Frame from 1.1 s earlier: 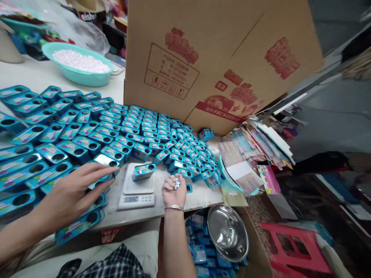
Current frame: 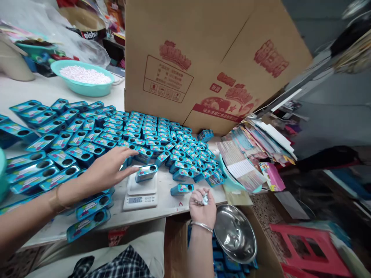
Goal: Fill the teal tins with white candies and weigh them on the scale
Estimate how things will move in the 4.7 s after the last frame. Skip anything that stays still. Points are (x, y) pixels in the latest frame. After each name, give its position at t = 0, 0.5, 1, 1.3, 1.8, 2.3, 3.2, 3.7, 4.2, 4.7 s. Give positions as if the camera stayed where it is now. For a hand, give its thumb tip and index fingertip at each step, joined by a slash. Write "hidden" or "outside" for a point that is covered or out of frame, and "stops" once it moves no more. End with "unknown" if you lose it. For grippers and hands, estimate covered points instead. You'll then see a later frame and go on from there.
teal tin: (146, 172) (148, 172) (172, 174) (173, 173) (173, 173) (173, 173) (173, 173) hidden hidden hidden
teal tin: (183, 189) (183, 189) (183, 189) (183, 189) (164, 180) (147, 172) (147, 172) (152, 170) stops
handful of white candies: (204, 200) (206, 205) (215, 208) (214, 209) (215, 215) (199, 198) (185, 181) (168, 164) stops
left hand: (140, 168)/(138, 155) (148, 175)/(148, 167) (171, 171)/(178, 170) (177, 179)/(184, 171) (164, 182)/(168, 175) (145, 168)/(146, 145) (142, 174)/(146, 155) (153, 175)/(156, 165) (156, 167)/(155, 161) (159, 165)/(161, 165)
right hand: (207, 189)/(208, 193) (211, 196)/(211, 199) (221, 201)/(220, 203) (219, 201)/(218, 203) (220, 207)/(221, 209) (201, 188)/(203, 192) (188, 171)/(188, 175) (174, 154)/(172, 158) stops

